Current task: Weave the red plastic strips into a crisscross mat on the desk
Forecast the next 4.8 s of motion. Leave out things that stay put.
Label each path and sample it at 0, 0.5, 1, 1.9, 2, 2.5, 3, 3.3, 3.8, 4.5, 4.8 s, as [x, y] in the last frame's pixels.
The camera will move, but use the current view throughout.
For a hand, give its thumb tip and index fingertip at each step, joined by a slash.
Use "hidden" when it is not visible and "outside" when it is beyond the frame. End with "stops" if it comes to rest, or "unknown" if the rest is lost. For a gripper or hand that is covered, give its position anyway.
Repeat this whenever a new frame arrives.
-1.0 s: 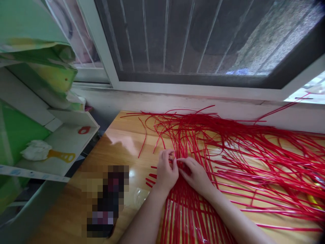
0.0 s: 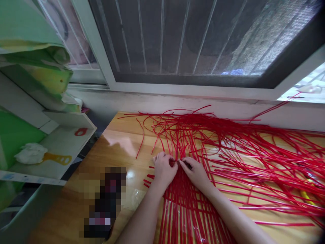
left hand: [176, 161]/[175, 161] [180, 168]/[184, 166] [167, 161]/[166, 153] [173, 162]/[172, 161] [173, 162]/[171, 161] [170, 163]/[175, 158] [159, 156]/[158, 147] [156, 155]/[152, 151] [148, 162]/[148, 154] [163, 174]/[165, 163] [165, 174]/[167, 165]
right hand: [181, 161]/[179, 165] [183, 166]/[181, 168] [182, 167]/[181, 158] [177, 163]/[175, 164] [177, 162]/[175, 165] [176, 164]/[175, 165] [174, 167]/[173, 166] stops

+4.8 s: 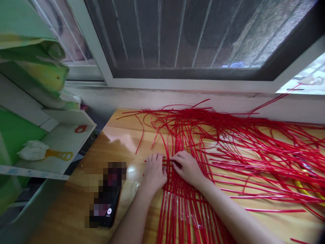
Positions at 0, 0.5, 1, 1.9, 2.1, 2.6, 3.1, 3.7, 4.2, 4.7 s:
left hand: [164, 167]/[165, 158] [166, 168]/[168, 160] [165, 166]/[168, 160] [161, 166]/[167, 159] [162, 166]/[167, 159] [171, 167]/[175, 159] [180, 170]/[179, 157] [179, 169]/[177, 162] stops
right hand: [174, 162]/[170, 160] [188, 180]/[181, 170] [174, 195]/[167, 184] [169, 199]/[166, 189] [170, 195]/[165, 183] [190, 169]/[184, 162] [199, 170]/[193, 160] [199, 170]/[195, 164] [208, 165]/[208, 162] [210, 163]/[214, 166]

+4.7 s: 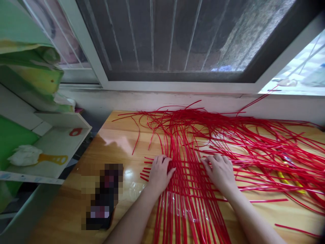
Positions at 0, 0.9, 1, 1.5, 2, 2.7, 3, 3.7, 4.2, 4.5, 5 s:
left hand: [174, 168]/[172, 161] [173, 167]/[172, 162] [174, 167]/[172, 163] [181, 180]/[175, 166] [180, 179]/[175, 169] [179, 172]/[174, 161] [178, 172]/[173, 164] [178, 171]/[173, 161] [187, 183]/[182, 161] unknown
right hand: [203, 160]/[207, 162] [187, 169]/[183, 163] [187, 169]/[182, 163] [191, 175]/[187, 167] [191, 175]/[187, 170] [189, 169]/[186, 163] [189, 169]/[188, 166] [189, 169]/[188, 165] [190, 169]/[188, 163] [196, 167]/[190, 163] [203, 175]/[196, 167]

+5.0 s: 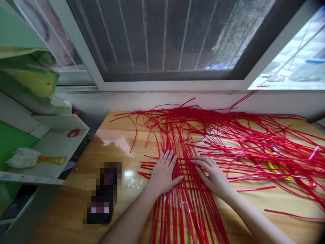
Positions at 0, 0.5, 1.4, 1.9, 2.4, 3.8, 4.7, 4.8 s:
right hand: [198, 168]/[191, 161] [194, 188]/[188, 170] [193, 186]/[187, 172] [192, 185]/[188, 179] [193, 184]/[191, 178] [204, 183]/[198, 175] [190, 181]/[182, 174] [187, 176]/[179, 169]

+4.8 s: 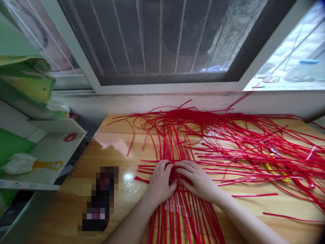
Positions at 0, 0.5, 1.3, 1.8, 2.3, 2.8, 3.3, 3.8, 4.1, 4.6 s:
left hand: [175, 181]/[176, 167] [175, 181]/[173, 164] [173, 185]/[173, 165] [173, 184]/[173, 165] [173, 180]/[171, 161] [169, 179]/[171, 161] [171, 187]/[172, 163] [171, 185]/[171, 160] [169, 178]/[172, 161] [164, 170]/[169, 159]
right hand: [184, 179]/[176, 172] [182, 174]/[175, 170] [182, 187]/[173, 180] [181, 182]/[174, 173] [181, 179]/[173, 170] [181, 179]/[173, 176] [184, 179]/[172, 175] [178, 179]/[169, 176] [176, 178]/[170, 174] [174, 181]/[166, 179]

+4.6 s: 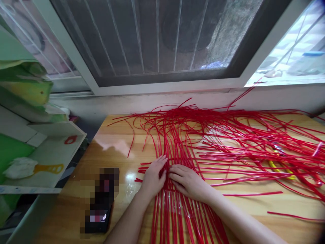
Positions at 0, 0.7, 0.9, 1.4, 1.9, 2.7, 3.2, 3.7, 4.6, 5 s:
left hand: [164, 171]/[169, 159] [156, 168]/[163, 159] [156, 168]/[163, 159] [156, 168]/[163, 159] [156, 169]/[163, 159] [155, 168]/[162, 159] [155, 169]/[161, 158] stops
right hand: [175, 181]/[167, 179] [175, 186]/[170, 184] [176, 185]/[170, 182] [174, 186]/[170, 184] [173, 187]/[167, 184] [171, 194]/[161, 187] [172, 192]/[164, 185] [171, 193]/[162, 186] [162, 200]/[157, 192] [165, 202]/[158, 193]

